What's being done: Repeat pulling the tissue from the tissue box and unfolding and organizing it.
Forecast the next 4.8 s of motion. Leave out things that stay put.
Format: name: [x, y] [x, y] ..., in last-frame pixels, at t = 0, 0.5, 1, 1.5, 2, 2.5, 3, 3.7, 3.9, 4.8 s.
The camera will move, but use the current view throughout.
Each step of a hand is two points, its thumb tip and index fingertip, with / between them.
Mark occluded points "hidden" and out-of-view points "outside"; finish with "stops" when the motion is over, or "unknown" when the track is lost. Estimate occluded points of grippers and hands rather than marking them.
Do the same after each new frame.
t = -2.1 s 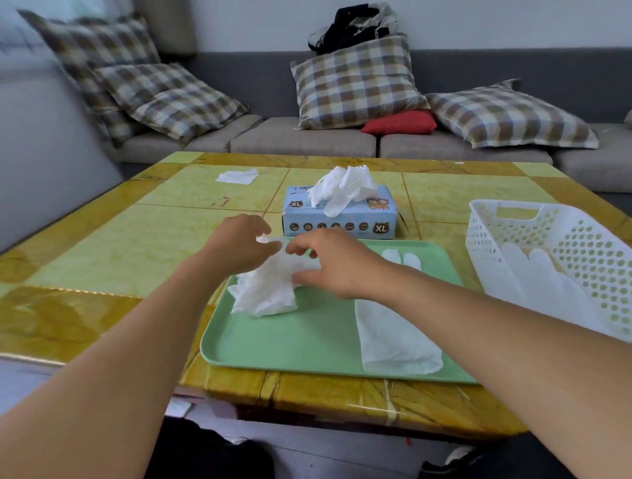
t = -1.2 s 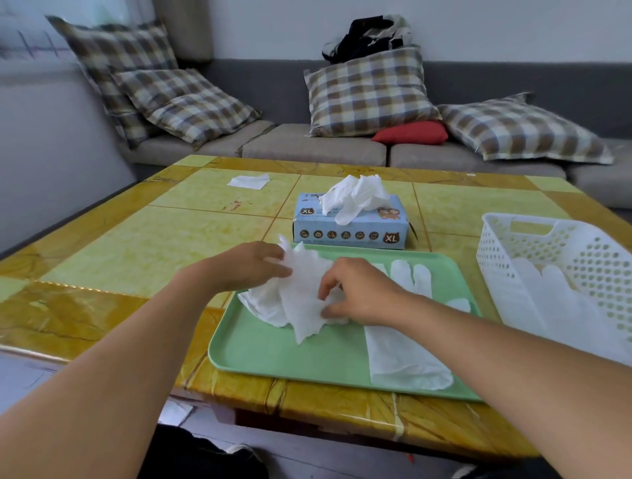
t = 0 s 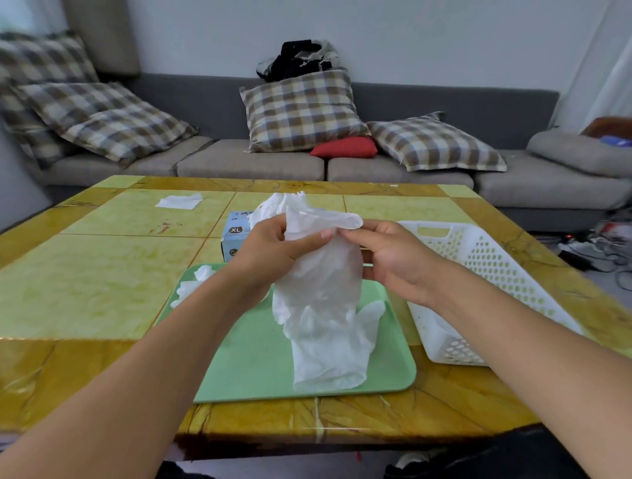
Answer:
white disposable glove: [318, 277] [318, 263] [329, 281] [330, 302] [328, 331] stops
left hand: [334, 236]/[328, 228] [315, 207]/[325, 225] [323, 223]/[325, 226] [321, 340]/[324, 337] [320, 330]/[308, 330] [321, 325]/[317, 278] [320, 325]/[334, 287] [328, 329]/[327, 269] [324, 338]/[326, 273] [316, 327]/[311, 296]
right hand: [338, 228]/[323, 232] [350, 209]/[339, 228] [343, 225]/[338, 231] [357, 331]/[351, 330] [343, 330]/[336, 330] [335, 283]/[354, 284] [355, 293]/[349, 279] [369, 307]/[367, 294] [345, 297]/[340, 285] [321, 279]/[347, 288]

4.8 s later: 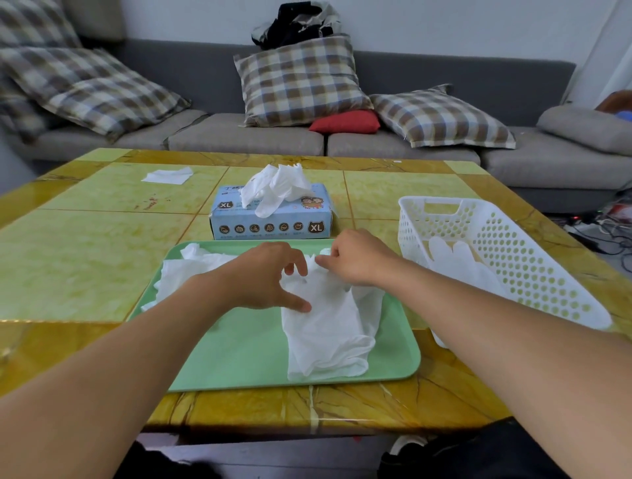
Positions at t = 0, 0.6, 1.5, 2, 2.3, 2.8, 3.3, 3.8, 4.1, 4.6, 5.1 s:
left hand: [311, 309]/[307, 276] [308, 317]/[298, 270] [316, 321]/[306, 271] [324, 316]/[315, 255] [334, 290]/[312, 279] [329, 298]/[309, 253] [333, 304]/[325, 259] [335, 306]/[300, 247] [339, 333]/[333, 250] [329, 335]/[325, 253] [325, 340]/[335, 265]
right hand: [317, 257]/[346, 268] [331, 266]/[333, 250] [323, 266]/[320, 251] [341, 246]/[342, 251] [333, 266]/[343, 255] [338, 230]/[349, 230] [332, 256]/[334, 236] [327, 229]/[332, 223] [355, 273]/[349, 256] [363, 263]/[345, 242] [376, 274]/[366, 277]

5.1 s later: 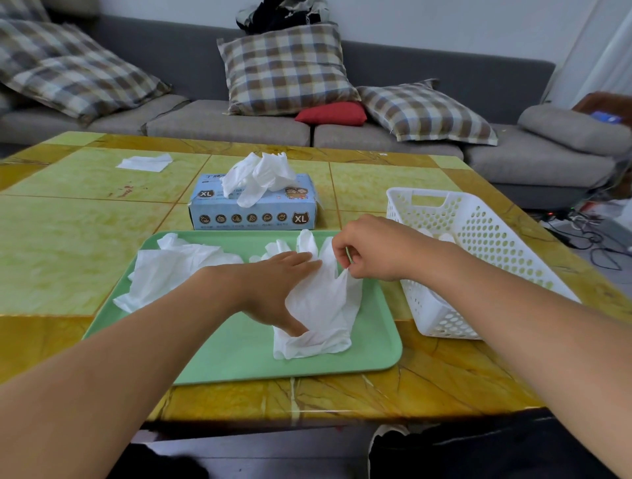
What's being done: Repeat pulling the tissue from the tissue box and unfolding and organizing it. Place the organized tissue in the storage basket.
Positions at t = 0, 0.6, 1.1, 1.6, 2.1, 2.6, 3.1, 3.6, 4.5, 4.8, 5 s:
white disposable glove: hidden hidden hidden hidden [321, 271] [334, 242] [521, 143] [493, 178] [472, 251] hidden hidden
white disposable glove: [321, 298] [319, 297] [317, 288] [310, 293] [314, 267] [328, 237] [497, 143] [480, 178] [465, 249] [450, 275] [450, 275]
left hand: [308, 332]/[319, 256] [302, 338]/[317, 250] [320, 364]/[304, 336] [290, 368]/[296, 339] [299, 291]/[297, 276] [313, 134]/[311, 150] [530, 42]/[509, 77] [511, 93]/[504, 105] [458, 307]/[470, 316] [450, 302]/[435, 285] [453, 250]/[452, 248]
right hand: [360, 266]/[350, 269] [378, 261]/[364, 268] [339, 339]/[337, 326] [352, 361]/[338, 334] [346, 278]/[340, 276] [370, 149]/[325, 161] [561, 47]/[517, 44] [522, 103]/[501, 106] [509, 318]/[493, 313] [474, 322]/[433, 271] [459, 286]/[442, 244]

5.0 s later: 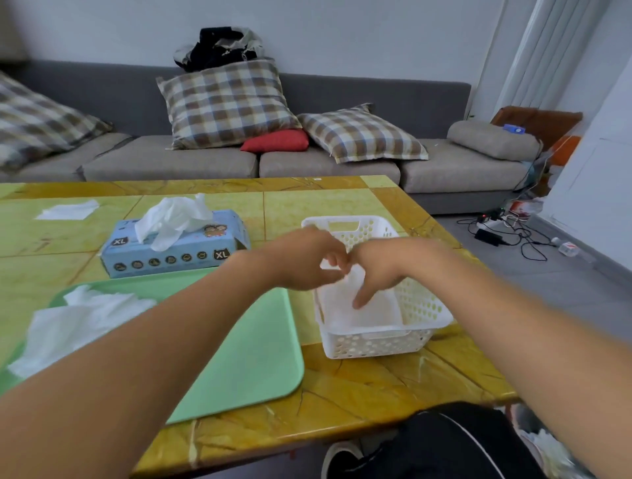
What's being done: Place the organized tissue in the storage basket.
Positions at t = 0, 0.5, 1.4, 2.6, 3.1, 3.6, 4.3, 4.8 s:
white disposable glove: [79, 321] [79, 321] [92, 339] [201, 247] [165, 319] [157, 327] [177, 318] [197, 356]
white disposable glove: hidden hidden [67, 352] [80, 328] [33, 367] stops
left hand: [342, 274]/[344, 271] [78, 333]/[73, 284] [89, 285]/[90, 309] [15, 308]/[32, 317] [145, 278]/[166, 269] [167, 263]/[185, 269] [176, 351]/[185, 346] [192, 376]/[194, 342]
right hand: [353, 306]/[344, 267] [120, 354]/[97, 305] [67, 359]/[93, 334] [204, 193]/[188, 199] [169, 260]/[158, 267] [186, 270]/[188, 275] [217, 340]/[208, 341] [214, 340]/[221, 302]

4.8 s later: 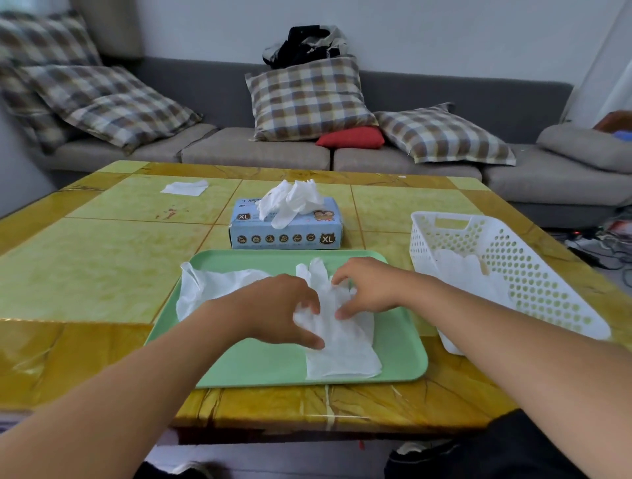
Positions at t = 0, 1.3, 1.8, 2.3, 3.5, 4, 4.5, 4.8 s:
white disposable glove: [338, 326] [345, 338] [345, 338] [345, 338] [345, 338] [345, 338] [345, 338] [339, 313]
white disposable glove: [209, 286] [288, 233] [306, 261] [313, 258] [328, 239] [336, 288] [336, 309] [328, 302]
left hand: [327, 344]/[320, 315] [262, 221]/[268, 201] [305, 233]/[318, 193] [338, 200]/[343, 214] [323, 261]/[311, 257] [330, 332]/[330, 324] [329, 369]/[327, 351] [336, 372]/[334, 324]
right hand: [334, 317]/[335, 283] [301, 204]/[273, 228] [309, 226]/[302, 223] [311, 241]/[291, 216] [346, 262]/[346, 260] [372, 306]/[364, 310] [380, 377]/[359, 344] [361, 329]/[355, 328]

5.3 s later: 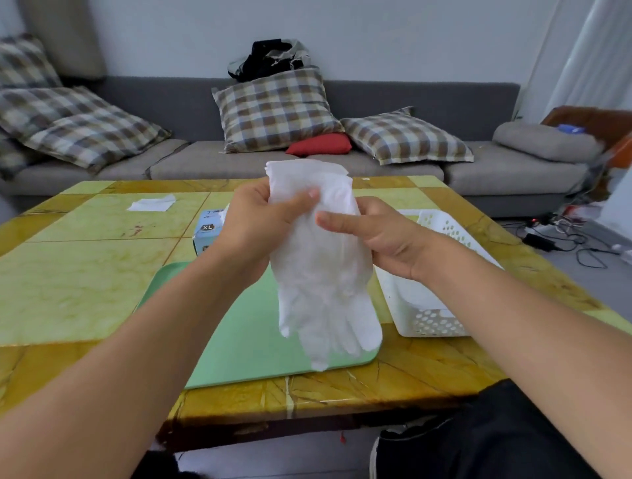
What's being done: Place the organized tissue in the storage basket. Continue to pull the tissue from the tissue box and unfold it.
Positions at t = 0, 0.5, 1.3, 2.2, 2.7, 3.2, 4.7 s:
white disposable glove: [328, 272] [456, 203] [435, 245] [448, 290] hidden hidden hidden
white disposable glove: [322, 262] [440, 200] [430, 247] [444, 286] [444, 286] hidden hidden
crumpled white disposable glove: [252, 207] [252, 207] [252, 207] [252, 207] [252, 207] [238, 211] [258, 200]
left hand: [315, 192]/[315, 195] [431, 123]/[432, 131] [427, 261]/[428, 256] [432, 295]/[434, 306] [243, 247]/[221, 222] [238, 268]/[222, 219] [235, 260]/[227, 219]
right hand: [311, 215]/[305, 219] [464, 131]/[453, 137] [438, 268]/[442, 265] [426, 310]/[410, 275] [287, 239]/[289, 214] [244, 217]/[249, 215] [254, 210]/[257, 193]

